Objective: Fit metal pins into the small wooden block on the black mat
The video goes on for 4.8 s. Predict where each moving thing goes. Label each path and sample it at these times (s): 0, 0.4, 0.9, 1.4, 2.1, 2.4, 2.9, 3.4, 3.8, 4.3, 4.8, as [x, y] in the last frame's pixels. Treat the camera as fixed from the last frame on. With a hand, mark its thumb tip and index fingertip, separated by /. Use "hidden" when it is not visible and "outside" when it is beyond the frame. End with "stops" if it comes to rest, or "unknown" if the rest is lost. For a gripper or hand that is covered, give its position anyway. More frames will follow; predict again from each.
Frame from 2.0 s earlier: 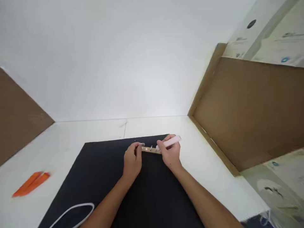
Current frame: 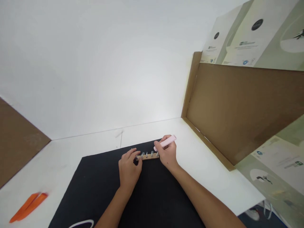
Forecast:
pink pen-shaped screwdriver: [165, 143] [167, 142] [167, 141] [166, 142] [163, 142] [161, 143] [159, 146] [158, 147] [156, 148] [157, 147] [158, 146]
left hand: [139, 156]/[140, 152] [149, 166]/[150, 161] [149, 165]/[149, 153] [149, 163]/[149, 153] [149, 158]/[148, 157] [146, 155]/[149, 157] [148, 157]/[152, 164] stops
right hand: [156, 142]/[162, 141] [158, 139]/[164, 140] [158, 140]/[164, 139] [157, 141]/[163, 140] [155, 141]/[161, 140] [153, 143]/[159, 141] [150, 146]/[156, 144] [149, 148]/[155, 145] [147, 148]/[153, 145] [149, 147]/[155, 143] [150, 147]/[156, 143]

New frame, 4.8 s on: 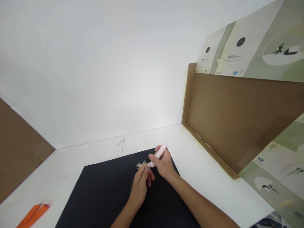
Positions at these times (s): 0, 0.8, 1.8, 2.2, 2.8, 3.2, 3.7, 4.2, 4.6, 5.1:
left hand: [149, 165]/[152, 175] [151, 166]/[154, 176] [152, 168]/[155, 177] [154, 170]/[156, 180] [156, 172]/[158, 183] [156, 172]/[158, 183] [156, 173]/[158, 183] [157, 175]/[159, 184] stops
right hand: [151, 155]/[156, 151] [151, 155]/[156, 151] [150, 156]/[155, 153] [150, 157]/[155, 153] [147, 161]/[151, 157] stops

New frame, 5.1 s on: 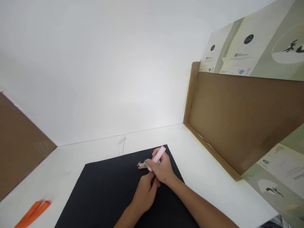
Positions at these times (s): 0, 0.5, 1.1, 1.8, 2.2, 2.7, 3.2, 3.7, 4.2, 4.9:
left hand: [158, 176]/[160, 184] [159, 177]/[160, 186] [157, 174]/[160, 182] [155, 170]/[158, 177] [155, 169]/[157, 178] [155, 169]/[158, 178] [156, 171]/[159, 179] [159, 173]/[161, 182] [160, 177]/[161, 186] [157, 171]/[159, 179]

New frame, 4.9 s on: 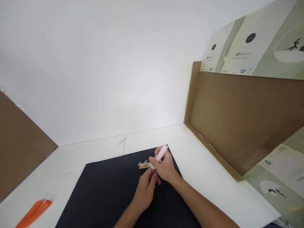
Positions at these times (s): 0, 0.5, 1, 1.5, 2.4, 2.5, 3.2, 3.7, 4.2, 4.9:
metal pin: hidden hidden hidden hidden hidden hidden [153, 172] [144, 179] [150, 171] hidden
left hand: [158, 171]/[160, 179] [158, 171]/[160, 178] [158, 171]/[160, 179] [158, 171]/[160, 179] [160, 173]/[162, 178] [160, 173]/[161, 179] [152, 164]/[154, 174] [145, 161]/[147, 174] [151, 164]/[150, 173] [156, 175]/[155, 163]

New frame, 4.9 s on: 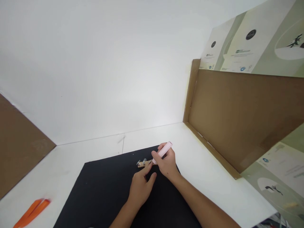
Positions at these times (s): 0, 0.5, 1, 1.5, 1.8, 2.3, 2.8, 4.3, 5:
left hand: [155, 173]/[154, 161] [155, 175]/[152, 160] [155, 178]/[153, 162] [157, 178]/[157, 163] [158, 178]/[159, 165] [158, 178]/[158, 163] [160, 176]/[157, 163] [152, 169]/[153, 169] [150, 165]/[151, 162]

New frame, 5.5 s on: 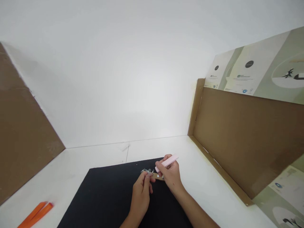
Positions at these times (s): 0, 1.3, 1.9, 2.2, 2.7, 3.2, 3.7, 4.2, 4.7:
metal pin: [149, 174] [156, 179] [152, 177] [151, 176] [151, 176] [152, 176] [155, 178] stops
left hand: [149, 173]/[154, 181] [156, 178]/[159, 186] [154, 177]/[156, 184] [153, 177]/[156, 183] unknown

